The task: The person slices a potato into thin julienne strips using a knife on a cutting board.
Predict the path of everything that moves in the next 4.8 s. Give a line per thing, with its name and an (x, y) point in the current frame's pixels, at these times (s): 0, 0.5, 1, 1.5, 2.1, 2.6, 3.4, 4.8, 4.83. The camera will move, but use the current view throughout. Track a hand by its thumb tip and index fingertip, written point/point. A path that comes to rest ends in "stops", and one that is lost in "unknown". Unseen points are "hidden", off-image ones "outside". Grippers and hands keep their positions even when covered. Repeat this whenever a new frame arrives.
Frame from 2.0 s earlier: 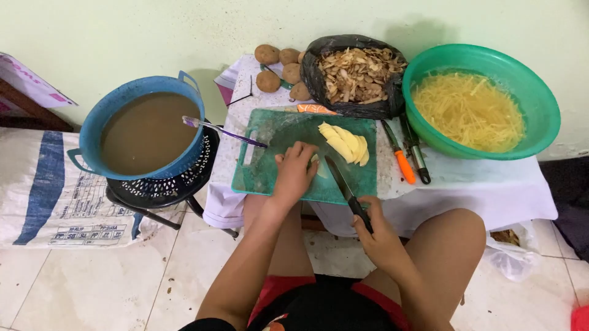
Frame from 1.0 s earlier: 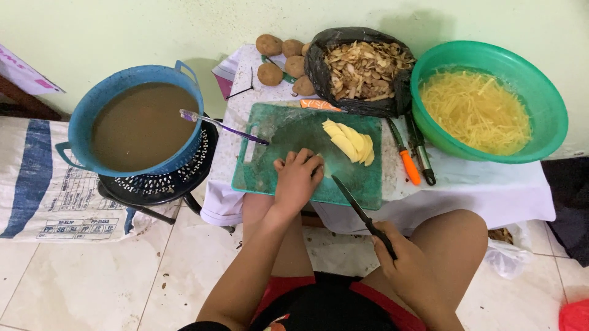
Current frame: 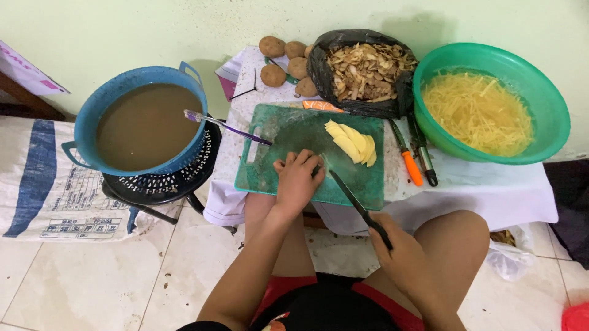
black-handled kitchen knife: (360, 209) (349, 187) (344, 186) (354, 199) (340, 185) (353, 203) (337, 185) (356, 202) (356, 202)
right hand: (372, 236)/(370, 218) (361, 203)/(358, 191) (356, 202)/(354, 191) (363, 223)/(365, 205) (351, 202)/(349, 190) (362, 228)/(364, 213) (347, 201)/(344, 196) (372, 216)/(369, 206) (372, 215)/(369, 206)

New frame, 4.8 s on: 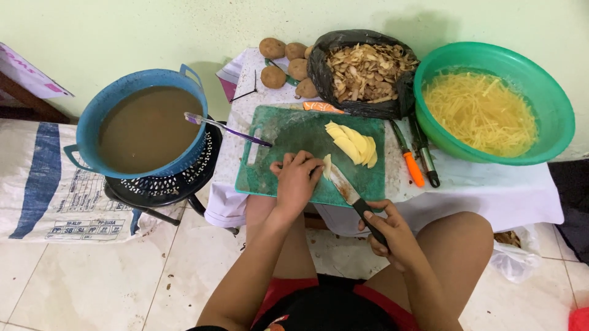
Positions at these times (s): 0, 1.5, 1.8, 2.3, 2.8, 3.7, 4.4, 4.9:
black-handled kitchen knife: (355, 201) (509, 138) (430, 143) (411, 176) (358, 195) (349, 193) (347, 191) (362, 215)
potato slice cut into strips: hidden hidden hidden (336, 133) (325, 175) stops
left hand: (321, 168)/(321, 165) (320, 168)/(319, 163) (338, 158)/(340, 146) (340, 151)/(343, 149) (316, 175)/(321, 174) (326, 180)/(328, 173) stops
right hand: (371, 215)/(368, 206) (526, 158)/(529, 140) (444, 167)/(447, 148) (425, 196)/(425, 181) (371, 223)/(370, 200) (358, 220)/(357, 200) (356, 215)/(356, 197) (373, 243)/(372, 224)

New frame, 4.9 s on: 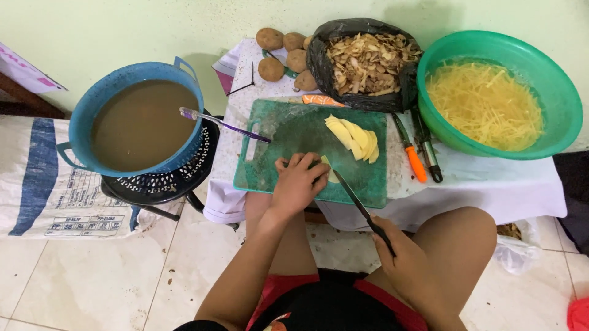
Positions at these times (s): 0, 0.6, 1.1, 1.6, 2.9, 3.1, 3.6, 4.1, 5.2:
black-handled kitchen knife: (364, 211) (349, 187) (363, 212) (348, 185) (346, 187) (338, 181) (356, 201) (341, 184) (339, 182)
right hand: (375, 240)/(373, 220) (360, 206)/(358, 189) (374, 243)/(373, 222) (358, 211)/(357, 190) (357, 207)/(353, 192) (351, 201)/(348, 186) (366, 227)/(366, 206) (354, 205)/(350, 192) (352, 202)/(347, 189)

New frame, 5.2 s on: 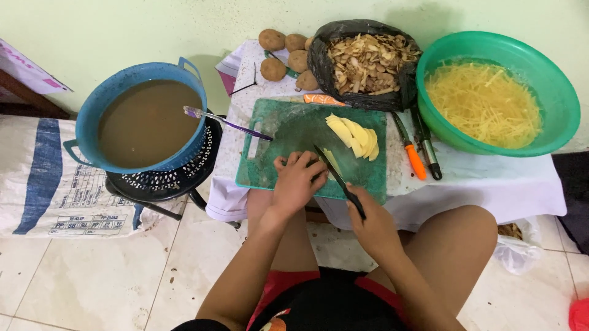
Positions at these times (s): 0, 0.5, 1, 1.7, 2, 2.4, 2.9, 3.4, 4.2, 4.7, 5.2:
black-handled kitchen knife: (340, 181) (355, 203) (345, 190) (351, 191) (345, 190) (351, 201) (347, 194) (347, 197) (341, 188) (352, 205) (346, 195)
right hand: (353, 201)/(348, 187) (366, 229)/(367, 210) (352, 216)/(354, 195) (360, 217)/(359, 197) (353, 217)/(354, 197) (358, 228)/(360, 208) (354, 219)/(356, 201) (355, 224)/(356, 203) (348, 215)/(349, 197) (361, 233)/(363, 213) (354, 222)/(355, 202)

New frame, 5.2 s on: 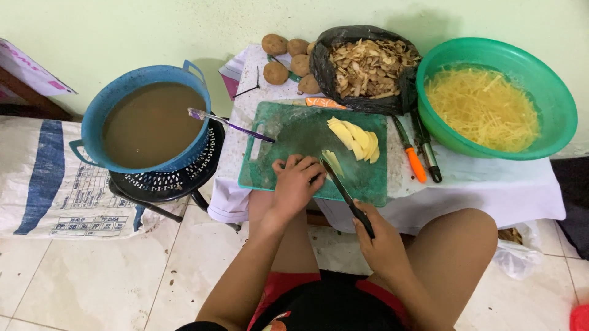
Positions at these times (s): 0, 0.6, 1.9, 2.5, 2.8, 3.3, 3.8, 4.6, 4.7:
black-handled kitchen knife: (348, 198) (343, 193) (347, 199) (351, 198) (343, 192) (357, 204) (361, 198) (360, 206) (358, 205)
left hand: (323, 175)/(323, 171) (324, 176)/(322, 172) (322, 175)/(321, 173) (321, 176)/(321, 173) (324, 175)/(324, 173) (322, 177)/(321, 174) (320, 180)/(322, 174) (313, 173)/(312, 164) (313, 171)/(312, 163)
right hand: (356, 224)/(357, 204) (350, 219)/(351, 199) (356, 226)/(356, 205) (359, 222)/(359, 206) (357, 209)/(351, 198) (365, 229)/(366, 211) (371, 214)/(372, 200) (374, 222)/(370, 208) (369, 220)/(366, 206)

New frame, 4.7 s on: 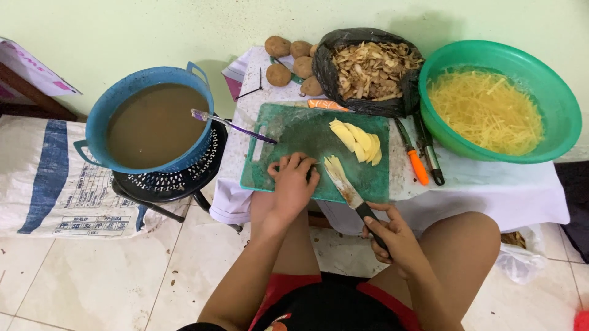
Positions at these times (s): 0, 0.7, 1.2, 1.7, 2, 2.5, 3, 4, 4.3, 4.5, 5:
black-handled kitchen knife: (360, 205) (359, 208) (382, 214) (387, 207) (370, 202) (366, 201) (475, 118) (521, 111) (482, 118) (445, 127) (406, 149)
potato slice cut into strips: (334, 170) (334, 174) (351, 176) (356, 170) (353, 167) (350, 169) (468, 74) hidden hidden hidden hidden
left hand: (316, 171)/(314, 163) (314, 171)/(315, 157) (316, 171)/(315, 159) (318, 170)/(317, 161) (326, 179)/(326, 172) (326, 176)/(325, 170) (323, 173)/(325, 167) (346, 145)/(345, 127) (342, 140)/(341, 124) (341, 141)/(337, 132) (342, 129)/(346, 127)
right hand: (371, 220)/(368, 206) (373, 224)/(367, 211) (400, 230)/(392, 216) (401, 225)/(398, 210) (378, 219)/(380, 204) (376, 217)/(375, 203) (482, 143)/(492, 121) (544, 138)/(534, 109) (501, 144)/(491, 118) (464, 157)/(456, 128) (419, 172)/(417, 148)

